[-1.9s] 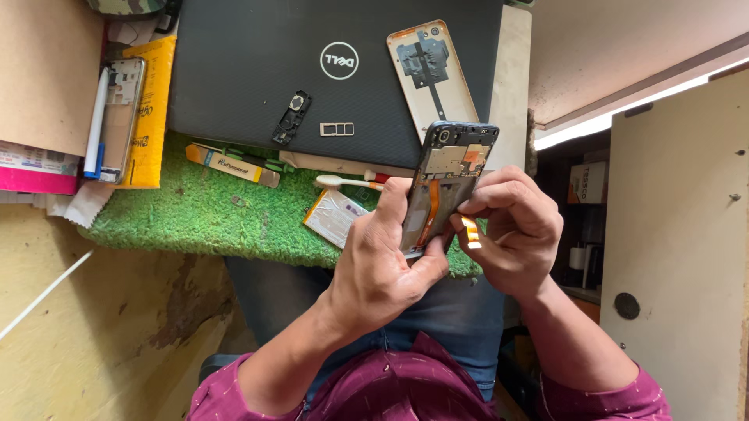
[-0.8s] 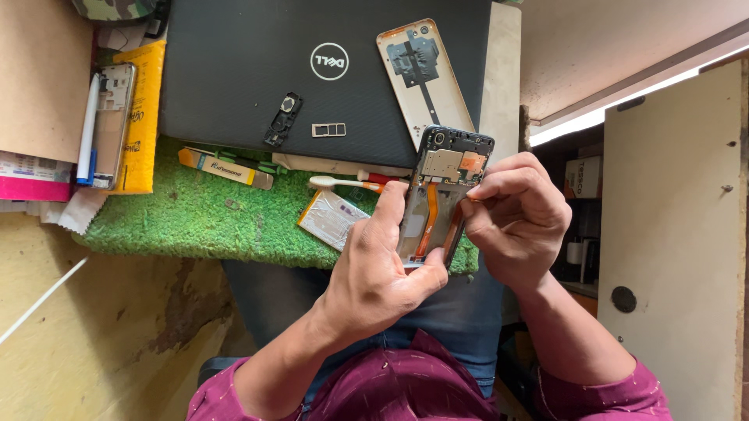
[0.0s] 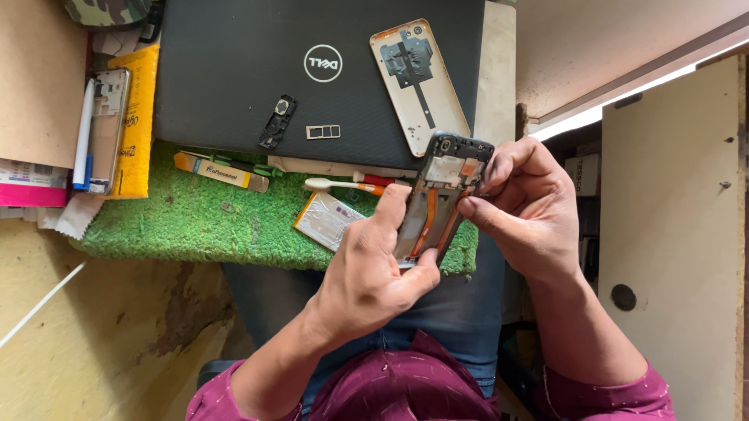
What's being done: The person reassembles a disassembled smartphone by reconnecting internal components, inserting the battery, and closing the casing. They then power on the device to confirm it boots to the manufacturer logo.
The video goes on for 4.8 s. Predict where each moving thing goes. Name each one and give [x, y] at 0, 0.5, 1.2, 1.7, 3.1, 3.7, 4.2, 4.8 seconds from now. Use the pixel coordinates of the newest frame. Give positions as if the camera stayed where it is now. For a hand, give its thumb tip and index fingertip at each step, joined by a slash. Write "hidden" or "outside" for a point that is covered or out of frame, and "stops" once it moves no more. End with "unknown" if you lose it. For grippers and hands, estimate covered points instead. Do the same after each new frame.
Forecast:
opened smartphone with orange flex cables: [444, 199] [415, 232] [438, 290] [439, 294] [441, 294] [441, 294] [440, 295] [439, 231]
left hand: [432, 254]/[418, 206] [434, 228]/[443, 207] [451, 278]/[465, 259] [453, 277]/[465, 283] [451, 279]/[474, 280] [454, 281]/[475, 285] [454, 282]/[475, 287] [427, 229]/[422, 205]
right hand: [466, 205]/[498, 182] [452, 248]/[474, 191] [486, 300]/[470, 273] [491, 308]/[473, 285] [486, 303]/[471, 285] [475, 300]/[471, 282] [475, 300]/[471, 279] [487, 229]/[492, 176]

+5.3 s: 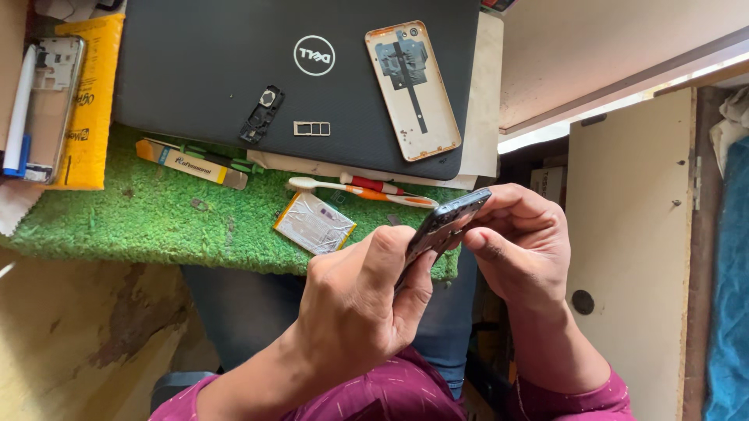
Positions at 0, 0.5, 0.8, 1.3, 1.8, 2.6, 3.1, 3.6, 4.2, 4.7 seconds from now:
opened smartphone with orange flex cables: [437, 237] [460, 266] [468, 273] [471, 279] [465, 262] [466, 258] [473, 261] [449, 224] [451, 230] [396, 264]
left hand: [429, 257]/[412, 241] [432, 288]/[431, 266] [435, 305]/[437, 276] [444, 315]/[447, 279] [445, 297]/[442, 267] [440, 294]/[439, 267] [450, 307]/[449, 262] [433, 251]/[425, 233] [431, 264]/[430, 233] [403, 236]/[430, 216]
right hand: [477, 236]/[474, 211] [474, 246]/[476, 223] [484, 234]/[480, 229] [492, 265]/[487, 236] [477, 230]/[487, 237] [468, 232]/[480, 239] [476, 245]/[502, 207] [459, 226]/[458, 206] [454, 229]/[453, 215] [448, 276]/[442, 241]

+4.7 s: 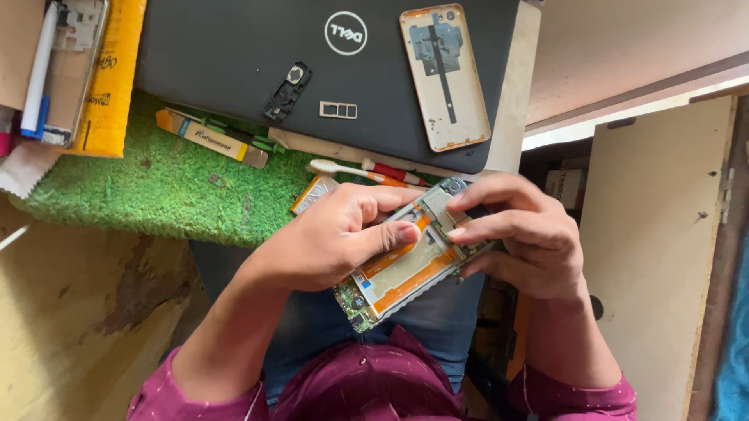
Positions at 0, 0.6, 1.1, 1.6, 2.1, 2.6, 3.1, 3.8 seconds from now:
opened smartphone with orange flex cables: [410, 255] [395, 181] [424, 209] [431, 219] [424, 213] [427, 214] [429, 217] [434, 222]
left hand: [419, 228]/[447, 209] [399, 220]/[415, 119] [408, 232]/[445, 167] [428, 238]/[456, 179] [414, 222]/[447, 169] [427, 227]/[438, 169] [431, 232]/[438, 170] [435, 232]/[443, 177]
right hand: [461, 272]/[460, 236] [423, 285]/[441, 222] [423, 258]/[430, 239] [436, 233]/[454, 225] [435, 251]/[444, 242] [444, 246]/[448, 241] [444, 250]/[458, 238] [456, 246]/[456, 238]

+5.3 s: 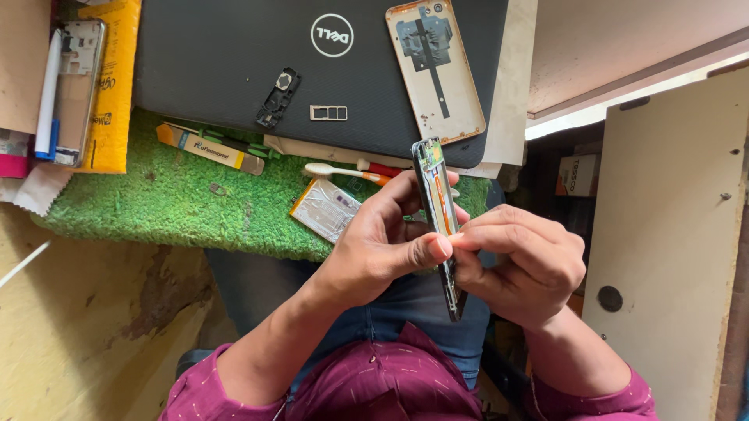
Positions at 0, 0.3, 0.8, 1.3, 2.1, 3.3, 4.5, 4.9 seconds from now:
opened smartphone with orange flex cables: [439, 225] [422, 209] [421, 208] [427, 212] [416, 206] [418, 208] stops
left hand: [442, 245]/[452, 179] [417, 225]/[431, 158] [423, 229]/[427, 157] [434, 236]/[433, 164] [422, 225]/[421, 160] [421, 224]/[422, 159] [429, 234]/[423, 165] [430, 229]/[422, 165]
right hand: [451, 241]/[462, 231] [449, 246]/[452, 231] [446, 250]/[453, 236] [454, 264]/[451, 248] [448, 243]/[450, 228] [447, 243]/[450, 226] [451, 261]/[452, 246] [450, 258]/[451, 243]

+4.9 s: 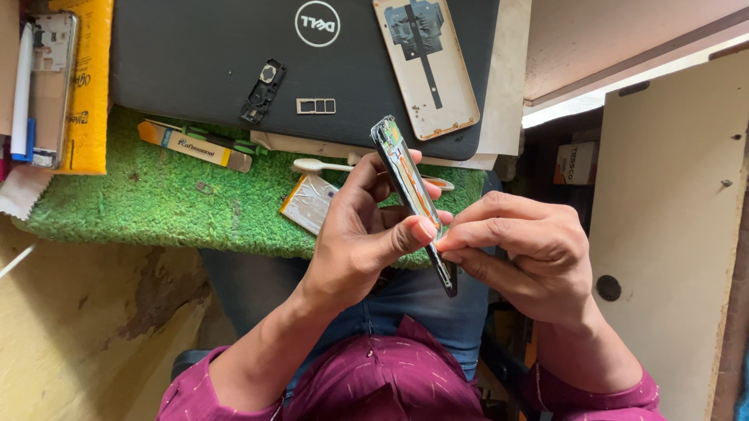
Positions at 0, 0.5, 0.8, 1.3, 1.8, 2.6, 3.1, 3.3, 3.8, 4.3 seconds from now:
opened smartphone with orange flex cables: [415, 203] [404, 201] [398, 203] [407, 222] [409, 229] [408, 231] [405, 231] stops
left hand: [425, 225]/[416, 158] [406, 217]/[403, 151] [389, 212]/[399, 153] [376, 215]/[408, 179] [368, 208]/[421, 189] [372, 214]/[417, 190] [370, 216]/[412, 187] [372, 221]/[408, 187] stops
right hand: [446, 253]/[446, 238] [458, 245]/[441, 233] [428, 311]/[437, 235] [438, 281]/[442, 239] [423, 271]/[436, 240] [423, 275]/[439, 246] [429, 298]/[439, 250] [426, 285]/[435, 248] [425, 290]/[433, 253] [429, 277]/[433, 253]

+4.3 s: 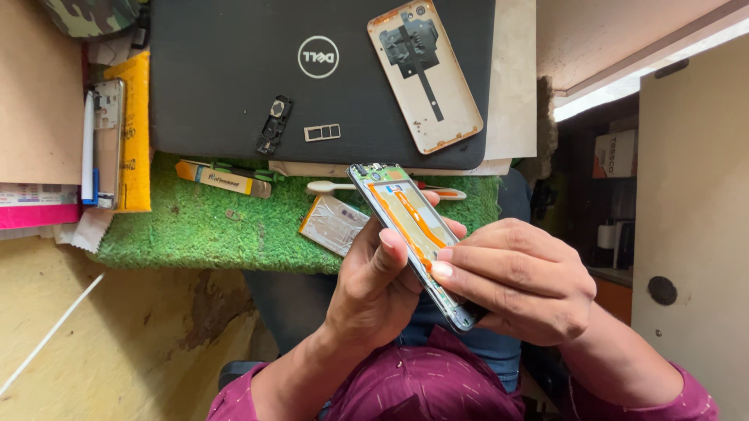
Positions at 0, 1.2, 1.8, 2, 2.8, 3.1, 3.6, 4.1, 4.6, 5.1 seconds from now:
opened smartphone with orange flex cables: [414, 242] [407, 231] [394, 221] [376, 219] [410, 202] [413, 206] [414, 210] [415, 211] stops
left hand: [382, 237]/[427, 195] [398, 290]/[420, 170] [398, 289]/[403, 160] [424, 269]/[354, 181] [407, 227]/[398, 197] [415, 234]/[395, 213] [421, 236]/[399, 223] [423, 239]/[400, 223] [423, 240]/[400, 217] [418, 240]/[404, 213]
right hand: [444, 287]/[443, 264] [444, 287]/[439, 273] [427, 267]/[432, 253] [466, 238]/[499, 121] [443, 194]/[421, 168] [439, 192]/[417, 181] [439, 192]/[418, 185] [440, 190]/[421, 188] [440, 190]/[420, 188] [442, 190]/[427, 195]

